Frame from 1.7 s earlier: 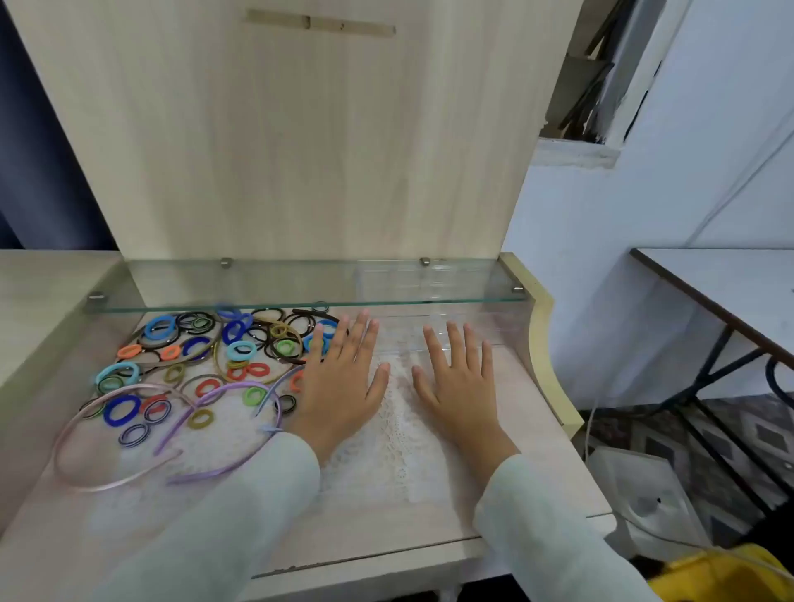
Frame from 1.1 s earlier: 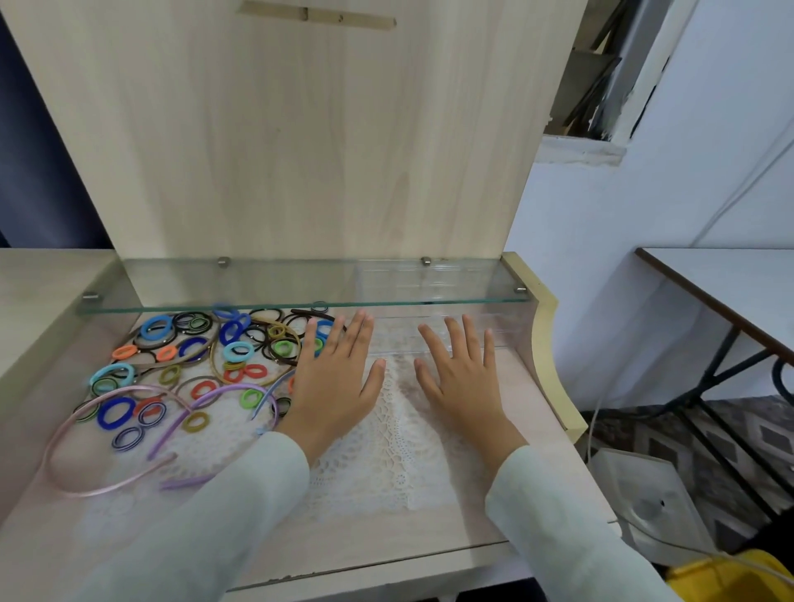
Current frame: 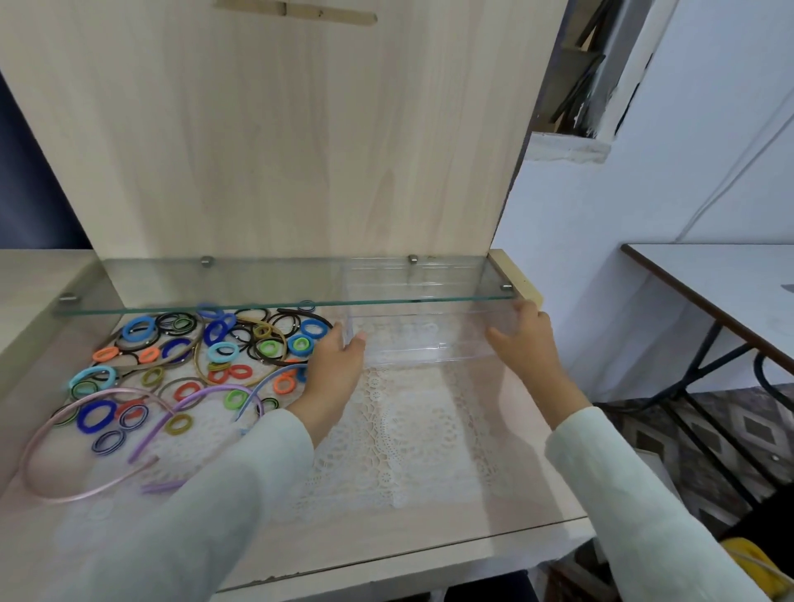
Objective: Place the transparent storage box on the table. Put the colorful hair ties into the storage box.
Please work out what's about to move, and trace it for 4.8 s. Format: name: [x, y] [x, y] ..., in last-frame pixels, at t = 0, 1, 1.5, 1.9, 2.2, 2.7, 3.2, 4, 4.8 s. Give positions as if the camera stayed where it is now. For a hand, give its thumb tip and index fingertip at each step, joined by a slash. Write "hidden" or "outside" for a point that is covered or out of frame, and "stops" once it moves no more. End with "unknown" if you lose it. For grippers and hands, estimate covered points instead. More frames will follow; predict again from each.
transparent storage box drawer: [424, 326] [435, 375] [439, 390] stops
light blue headband: [275, 395] [275, 395] [275, 395] [275, 395] [275, 395] [275, 395] [275, 395] [275, 395] [289, 377]
left hand: [358, 332]/[338, 320] [364, 405]/[350, 371] [364, 401]/[351, 369] [395, 407]/[376, 354] [398, 415]/[382, 357] [403, 402]/[381, 354] [370, 397]/[366, 351] [266, 411]/[258, 368] [254, 421]/[245, 407]
right hand: [493, 327]/[513, 306] [510, 381]/[526, 348] [508, 388]/[522, 362] [467, 384]/[479, 363] [464, 388]/[475, 358] [464, 382]/[474, 352] [464, 381]/[465, 364] [321, 364]/[338, 354] [340, 335]/[347, 343]

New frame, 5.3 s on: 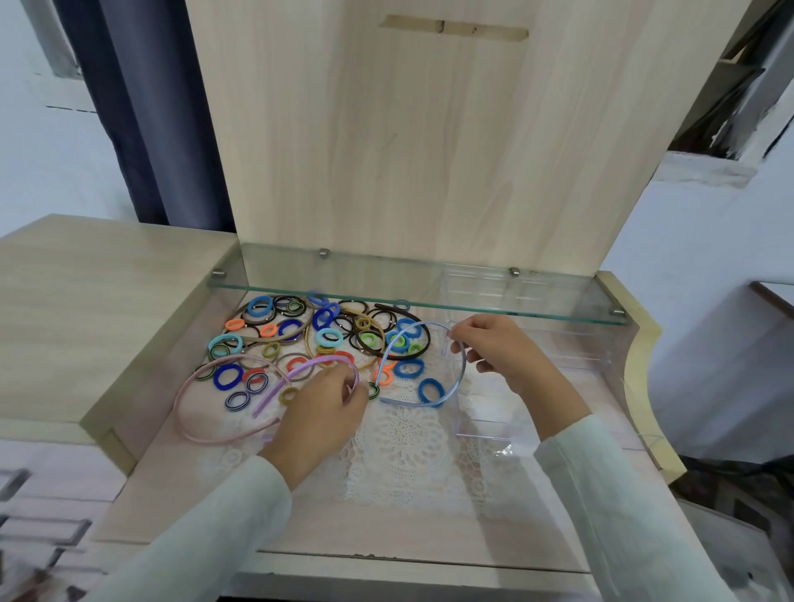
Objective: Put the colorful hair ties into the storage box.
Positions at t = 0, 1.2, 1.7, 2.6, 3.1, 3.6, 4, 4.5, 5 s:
light blue headband: [422, 364] [357, 344] [331, 348] [323, 353] [319, 348] [277, 334] [225, 337] [213, 337] [226, 338]
purple headband: [306, 397] [316, 346] [315, 349] [315, 354] [310, 348] [272, 335] [224, 335] [212, 335] [223, 337]
pink headband: [230, 400] [230, 400] [230, 400] [230, 400] [230, 400] [230, 400] [230, 400] [247, 402] [323, 383]
left hand: [363, 377]/[349, 395] [310, 321]/[322, 327] [318, 329]/[332, 334] [325, 322]/[344, 336] [316, 317]/[336, 329] [274, 298]/[298, 314] [227, 295]/[252, 312] [213, 296]/[239, 311] [225, 298]/[251, 311]
right hand: [453, 333]/[449, 340] [370, 310]/[371, 307] [342, 313]/[346, 310] [335, 318]/[340, 316] [357, 320]/[354, 332] [346, 363]/[345, 356] [302, 361]/[311, 356] [289, 368]/[303, 363] [363, 345]/[370, 337]

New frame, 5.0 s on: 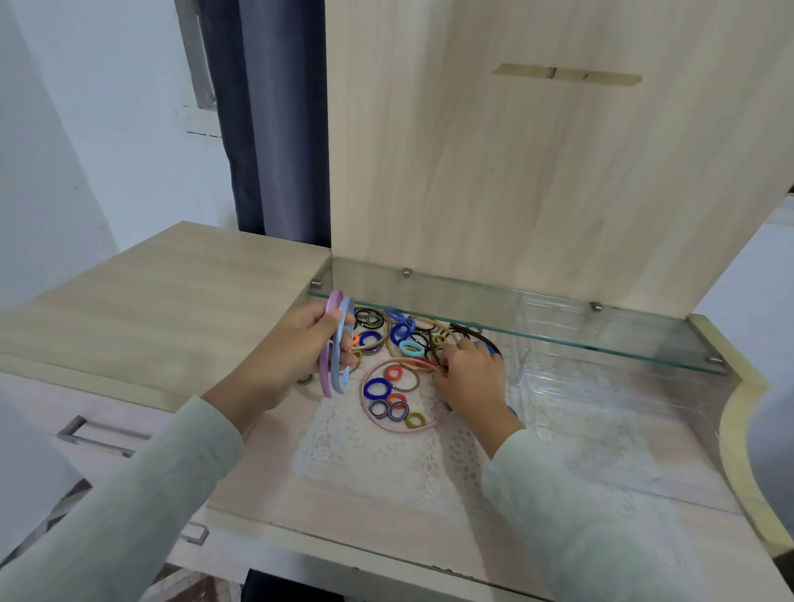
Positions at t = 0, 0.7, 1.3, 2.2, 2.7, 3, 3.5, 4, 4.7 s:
light blue headband: [340, 344] [346, 351] [350, 358] [356, 355] [361, 357] [364, 359] [368, 361] [376, 366] [389, 361]
purple headband: [329, 343] [335, 349] [340, 358] [344, 359] [348, 359] [355, 360] [363, 362] [372, 368] [385, 363]
pink headband: [403, 395] [409, 390] [408, 348] [374, 351] [370, 356] [373, 357] [378, 360] [387, 364] [400, 357]
left hand: [335, 308]/[354, 322] [341, 317]/[359, 330] [347, 327]/[363, 340] [350, 331]/[369, 340] [356, 334]/[378, 338] [362, 337]/[382, 340] [369, 327]/[392, 326] [360, 344]/[368, 340] [382, 354]/[393, 345]
right hand: [440, 363]/[446, 356] [371, 410]/[385, 408] [410, 346]/[412, 360] [373, 341]/[368, 345] [368, 341]/[361, 344] [372, 343]/[356, 343] [362, 354]/[355, 347] [371, 347]/[363, 343] [402, 338]/[389, 335]

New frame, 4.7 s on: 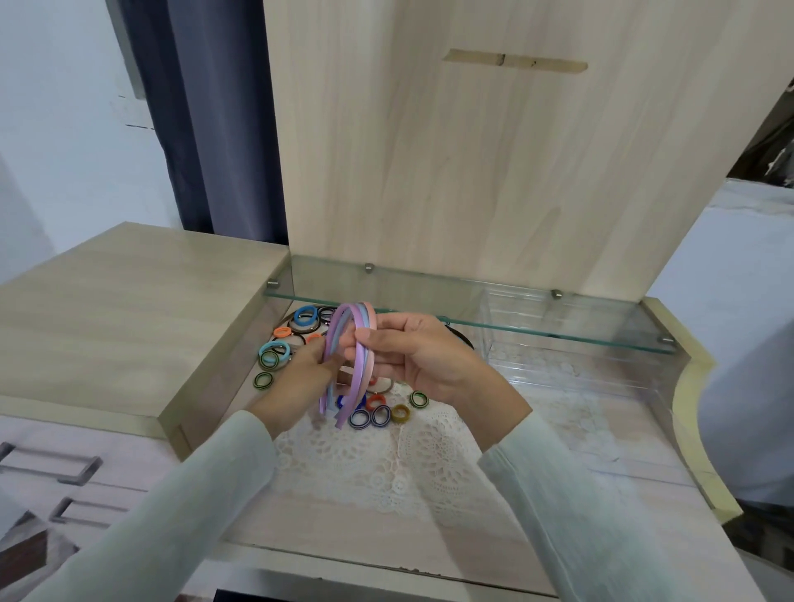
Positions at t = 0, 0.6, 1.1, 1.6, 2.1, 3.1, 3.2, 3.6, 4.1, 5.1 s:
light blue headband: [350, 360] [445, 352] [542, 364] [574, 396] [580, 414] [576, 428] stops
purple headband: [345, 362] [444, 355] [542, 366] [574, 396] [580, 414] [577, 426] [577, 425] [580, 424] [585, 419] [575, 426]
pink headband: [356, 356] [447, 351] [544, 365] [574, 397] [580, 415] [576, 430] stops
left hand: [344, 353]/[356, 343] [404, 321]/[419, 326] [499, 329]/[516, 333] [537, 372]/[548, 350] [549, 389]/[559, 368] [543, 385]/[549, 372] [544, 387]/[550, 373] [543, 389]/[552, 374] [546, 388]/[556, 373] [544, 399]/[553, 390]
right hand: [359, 337]/[346, 334] [497, 348]/[475, 332] [598, 372]/[583, 353] [625, 409]/[617, 400] [625, 427]/[621, 410] [629, 427]/[616, 425] [627, 426]/[616, 427] [637, 424]/[618, 429] [627, 411]/[617, 395] [627, 426]/[609, 424]

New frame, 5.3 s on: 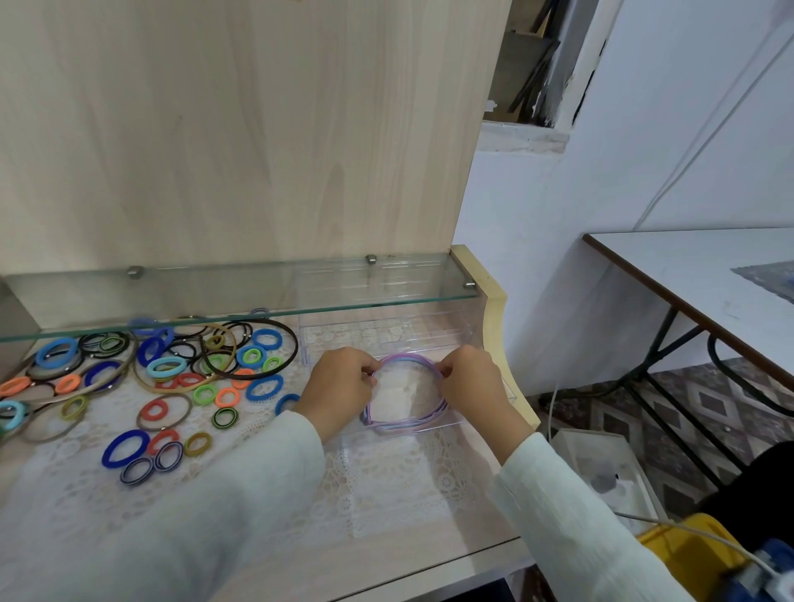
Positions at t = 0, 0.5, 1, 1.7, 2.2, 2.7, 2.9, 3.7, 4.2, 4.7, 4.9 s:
light blue headband: [404, 392] [405, 393] [406, 393] [436, 386] stops
purple headband: [404, 390] [405, 390] [406, 390] [436, 385] stops
pink headband: [404, 393] [405, 394] [406, 394] [436, 387] stops
left hand: [369, 373]/[378, 361] [367, 371]/[380, 366] [374, 376]/[374, 350] [373, 384]/[365, 353] [370, 385]/[365, 355] [370, 388]/[367, 352] [386, 380]/[390, 363] [409, 392]/[415, 390] [410, 399]/[406, 388] [407, 387]/[405, 367] [385, 371]/[391, 356]
right hand: [446, 376]/[435, 377] [445, 374]/[430, 364] [393, 374]/[389, 371] [443, 357]/[447, 369] [386, 376]/[382, 358] [428, 385]/[424, 369] [458, 397]/[451, 392] [467, 394]/[462, 398] [463, 365]/[458, 368] [449, 367]/[439, 358] [418, 362]/[409, 345]

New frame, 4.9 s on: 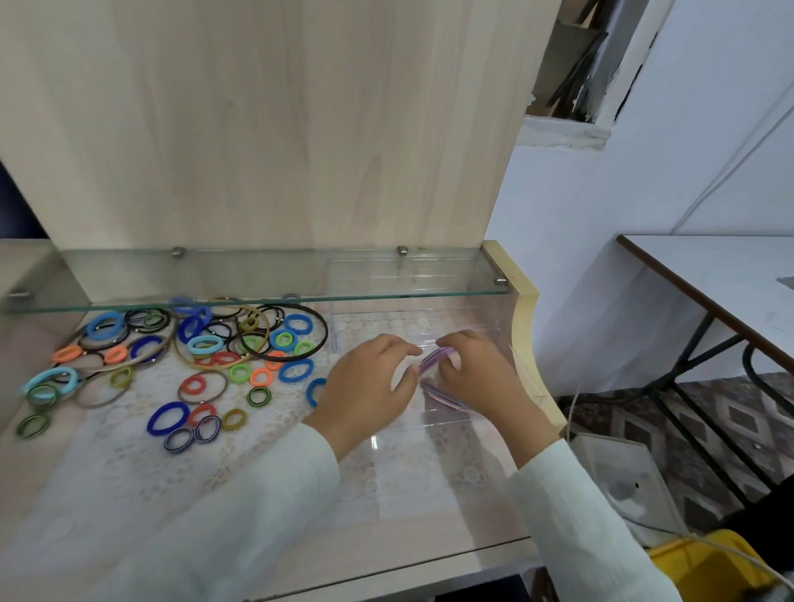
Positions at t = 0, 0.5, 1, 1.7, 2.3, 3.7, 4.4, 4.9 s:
navy striped hair tie: [179, 441] [179, 441] [179, 441] [189, 434] [209, 423] [219, 433] stops
navy striped hair tie: [207, 429] [209, 430] [210, 430] [253, 401] [250, 399] [218, 430] stops
left hand: [415, 361]/[421, 347] [269, 382]/[279, 369] [151, 443]/[167, 430] [168, 450]/[179, 445] [197, 435]/[201, 432] [161, 428]/[168, 374] [153, 418]/[149, 367] [147, 408]/[142, 359]
right hand: [447, 355]/[438, 337] [322, 372]/[314, 356] [227, 427]/[209, 418] [249, 410]/[250, 405] [250, 406]/[253, 401] [213, 437]/[217, 416] [233, 346]/[263, 315] [266, 301]/[284, 305]

